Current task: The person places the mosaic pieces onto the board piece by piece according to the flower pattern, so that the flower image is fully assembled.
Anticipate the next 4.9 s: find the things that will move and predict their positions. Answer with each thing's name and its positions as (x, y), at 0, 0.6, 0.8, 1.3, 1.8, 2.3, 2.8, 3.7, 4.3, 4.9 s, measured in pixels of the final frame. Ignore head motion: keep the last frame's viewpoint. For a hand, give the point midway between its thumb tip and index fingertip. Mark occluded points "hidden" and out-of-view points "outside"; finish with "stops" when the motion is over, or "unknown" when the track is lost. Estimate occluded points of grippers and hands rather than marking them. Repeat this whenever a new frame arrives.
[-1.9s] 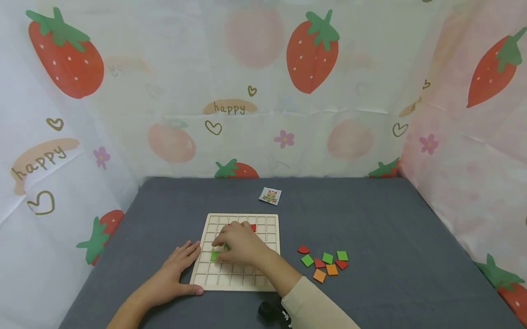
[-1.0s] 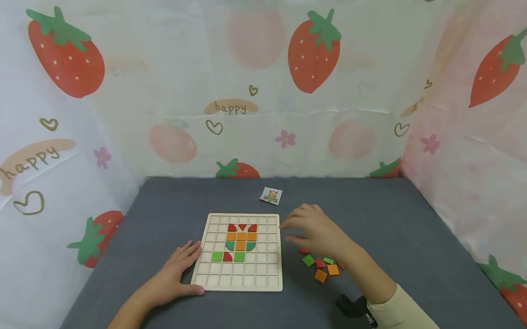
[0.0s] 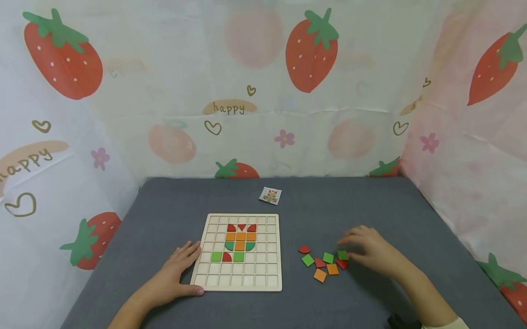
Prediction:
green square tile: (343, 255) (343, 255) (343, 256) (343, 258) (344, 260) (345, 260) (344, 260) (323, 236) (284, 239) (263, 249)
right hand: (333, 246) (334, 251) (334, 252) (333, 252) (334, 253) (335, 254) (336, 255) (315, 234) (280, 236) (261, 245)

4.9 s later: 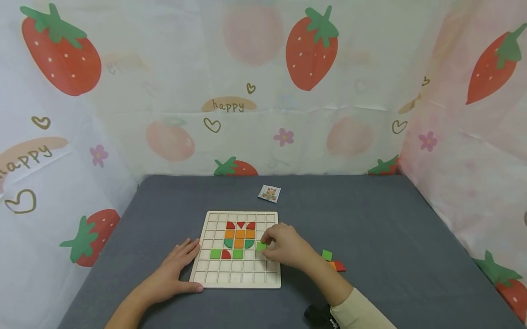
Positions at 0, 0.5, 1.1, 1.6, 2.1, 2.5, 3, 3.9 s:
right hand: (260, 243) (257, 248) (257, 250) (271, 228) (298, 229) (295, 238) (294, 246) (295, 244)

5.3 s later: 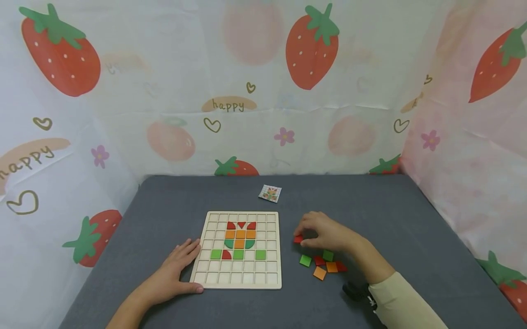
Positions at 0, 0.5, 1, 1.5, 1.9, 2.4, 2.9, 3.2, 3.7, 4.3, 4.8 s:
red quarter-circle tile: (299, 239) (278, 236) (258, 239) (250, 247) (250, 253) stops
right hand: (292, 236) (274, 232) (255, 235) (246, 243) (246, 248) (246, 251) (247, 251) (250, 242) (282, 229) (309, 241) (325, 251)

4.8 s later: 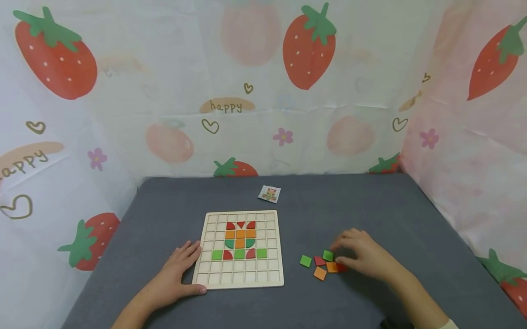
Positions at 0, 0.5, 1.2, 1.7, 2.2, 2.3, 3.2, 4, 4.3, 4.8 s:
red quarter-circle tile: (342, 268) (340, 267) (340, 267) (344, 269) (347, 270) (345, 267) (282, 251) (264, 258) (263, 261) (262, 262)
right hand: (325, 251) (328, 260) (328, 262) (333, 264) (335, 263) (333, 261) (278, 248) (262, 254) (260, 257) (260, 259)

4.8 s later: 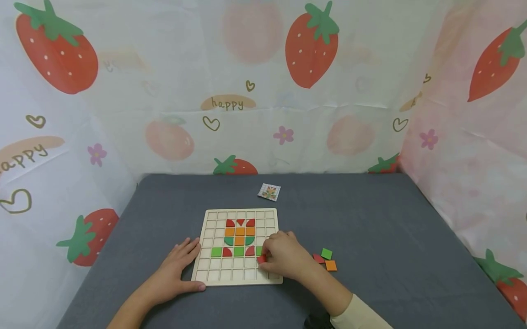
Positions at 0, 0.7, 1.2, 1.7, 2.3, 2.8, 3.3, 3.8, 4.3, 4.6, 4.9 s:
right hand: (259, 257) (257, 257) (254, 255) (245, 249) (261, 237) (302, 239) (318, 256) (322, 263) stops

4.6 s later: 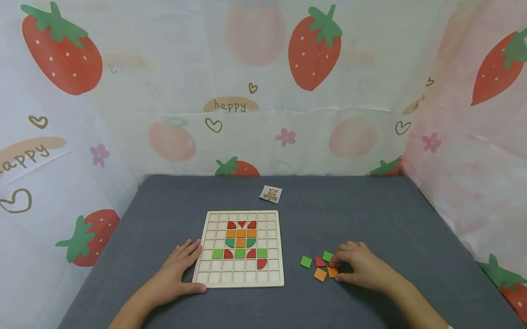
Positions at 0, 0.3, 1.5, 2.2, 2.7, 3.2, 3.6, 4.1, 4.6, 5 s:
orange square tile: (333, 271) (334, 271) (260, 250) (251, 265) stops
right hand: (324, 267) (325, 266) (257, 247) (248, 259) (247, 259) (247, 259) (257, 242) (294, 234) (314, 243) (319, 250)

